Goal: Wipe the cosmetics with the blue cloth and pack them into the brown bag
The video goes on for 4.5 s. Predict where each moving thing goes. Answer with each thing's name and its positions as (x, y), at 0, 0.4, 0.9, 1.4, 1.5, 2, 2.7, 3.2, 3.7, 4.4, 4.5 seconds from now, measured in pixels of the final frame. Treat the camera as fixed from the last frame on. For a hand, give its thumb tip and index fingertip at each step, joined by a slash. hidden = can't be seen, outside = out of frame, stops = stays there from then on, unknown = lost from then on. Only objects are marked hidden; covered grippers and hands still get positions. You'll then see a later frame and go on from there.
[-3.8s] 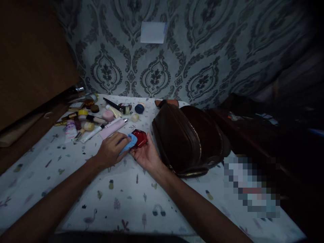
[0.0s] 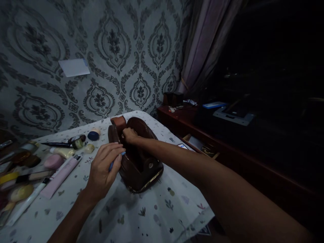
blue cloth: (116, 161) (117, 160) (118, 158) (118, 159) (117, 159) (119, 157) (118, 150) (116, 150) hidden hidden hidden
left hand: (119, 155)/(126, 151) (119, 156)/(126, 151) (120, 154)/(126, 150) (119, 154)/(127, 150) (120, 154)/(127, 150) (121, 154)/(128, 149) (126, 145)/(122, 153) (124, 146)/(123, 151) (73, 175)/(79, 166) (64, 163)/(67, 159) (67, 153)/(70, 147)

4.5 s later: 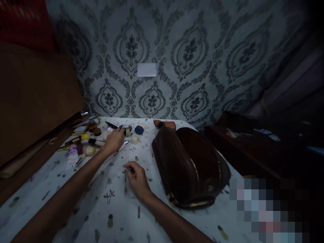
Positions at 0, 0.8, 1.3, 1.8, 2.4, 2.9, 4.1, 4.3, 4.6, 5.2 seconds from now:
blue cloth: hidden hidden hidden hidden hidden hidden (128, 159) (119, 156) (106, 161) (108, 167)
amber bottle with white cap: (127, 128) (127, 128) (127, 128) (127, 128) (126, 133) (133, 145) (133, 161) (126, 162) stops
small round cream container: (135, 139) (135, 139) (146, 146) (136, 140) (129, 138) stops
long black cosmetic pen: (113, 126) (114, 128) (107, 131) (100, 134) stops
left hand: (122, 136)/(123, 132) (108, 128)/(111, 127) (122, 127)/(123, 124) (125, 129)/(126, 125) (122, 134)/(128, 129) (126, 146)/(133, 139) (126, 160)/(127, 156) (117, 154)/(119, 153) (112, 152)/(117, 149) (117, 151)/(114, 157)
right hand: (128, 171)/(123, 168) (129, 170)/(123, 169) (137, 160)/(140, 148) (127, 151)/(130, 140) (127, 146)/(129, 136) unknown

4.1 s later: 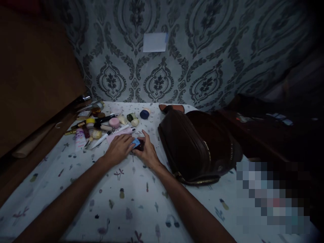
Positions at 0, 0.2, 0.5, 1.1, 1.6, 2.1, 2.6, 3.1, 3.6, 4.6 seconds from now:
blue cloth: (136, 142) (127, 139) (114, 144) (117, 149) (118, 153) (122, 152) (124, 149) (132, 145) (134, 147) (143, 155)
amber bottle with white cap: (140, 144) (134, 145) (134, 143) (133, 145) (136, 151) (136, 150) (136, 155) (140, 149) (145, 149) (145, 147)
left hand: (134, 144)/(134, 140) (125, 137)/(126, 137) (120, 136)/(124, 133) (125, 135)/(122, 141) (129, 138)/(125, 144) (129, 137)/(128, 143) (131, 139)/(131, 136) (137, 149)/(139, 145) (136, 147)/(140, 145) (143, 158)/(145, 157)
right hand: (132, 150)/(140, 131) (132, 150)/(135, 136) (133, 146)/(136, 139) (132, 150)/(136, 141) (135, 157)/(137, 145) (137, 151)/(134, 149) (140, 147)/(133, 151) (145, 142)/(138, 145) (147, 143)/(142, 145) (149, 140)/(144, 146)

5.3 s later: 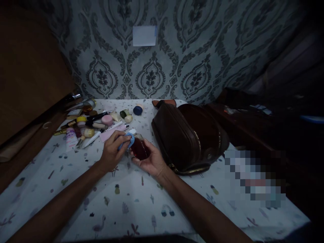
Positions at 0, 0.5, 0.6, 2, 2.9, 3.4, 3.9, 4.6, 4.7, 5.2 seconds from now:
blue cloth: (129, 141) (123, 148) (122, 148) (118, 147) (131, 148) (134, 145) (128, 139) (131, 140) (136, 144) (129, 142)
amber bottle with white cap: (139, 146) (141, 145) (141, 146) (131, 145) (139, 137) (134, 139) (135, 142) (137, 145) (140, 141) (138, 145)
left hand: (128, 141)/(131, 139) (128, 139)/(128, 139) (130, 140)/(128, 138) (123, 132)/(120, 136) (130, 148)/(137, 145) (132, 150)/(140, 145) (127, 142)/(134, 137) (130, 144)/(137, 138) (133, 148)/(142, 143) (129, 143)/(136, 134)
right hand: (140, 138)/(136, 141) (141, 137)/(134, 142) (141, 138)/(133, 143) (135, 138)/(127, 143) (143, 134)/(139, 135) (139, 138)/(134, 138) (139, 138)/(135, 138) stops

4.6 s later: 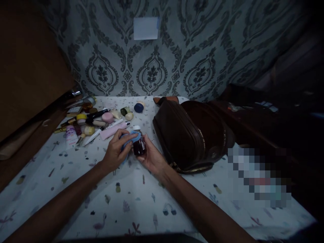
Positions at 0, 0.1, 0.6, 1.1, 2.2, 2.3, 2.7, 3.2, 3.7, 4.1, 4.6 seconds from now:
blue cloth: (132, 138) (137, 143) (130, 140) (134, 142) (136, 145) (132, 140) (139, 149) (128, 143) (128, 149) (124, 146) (122, 143)
amber bottle with white cap: (139, 143) (141, 139) (139, 144) (139, 143) (142, 142) (142, 143) (143, 139) (141, 138) (142, 137) (140, 135) (137, 138)
left hand: (131, 142)/(138, 136) (134, 147)/(143, 142) (130, 141)/(137, 132) (132, 144)/(140, 140) (134, 148)/(139, 143) (131, 143)/(136, 138) (140, 155)/(144, 144) (132, 141)/(135, 134) (138, 144)/(134, 129) (131, 137)/(130, 129) (126, 133)/(128, 131)
right hand: (142, 132)/(137, 136) (144, 131)/(139, 135) (140, 135)/(138, 136) (141, 135)/(138, 136) (144, 135)/(141, 136) (143, 136)/(141, 137) (147, 134)/(138, 133) (144, 134)/(143, 130) (140, 136)/(145, 132) (142, 135)/(145, 130) (144, 132)/(138, 134)

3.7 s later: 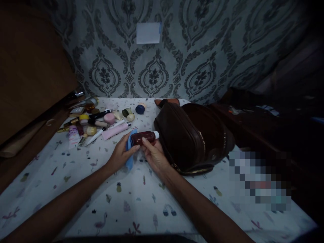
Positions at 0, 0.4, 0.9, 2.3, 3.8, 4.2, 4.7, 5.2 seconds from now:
blue cloth: (130, 150) (125, 147) (124, 144) (126, 146) (127, 150) (128, 148) (142, 146) (135, 141)
amber bottle with white cap: (144, 138) (141, 136) (138, 139) (142, 135) (139, 140) (138, 143) (147, 140) (137, 145)
left hand: (139, 145)/(135, 130) (133, 138)/(132, 130) (128, 134)/(129, 132) (131, 139)/(131, 132) (132, 141)/(137, 139) (131, 141)/(135, 131) (137, 151)/(146, 141) (134, 143)/(139, 138)
right hand: (141, 137)/(146, 133) (143, 136)/(146, 131) (146, 134)/(139, 135) (140, 138)/(135, 140) (137, 142)/(138, 136) (136, 142)/(135, 138) (146, 134)/(144, 136) (142, 137)/(138, 138)

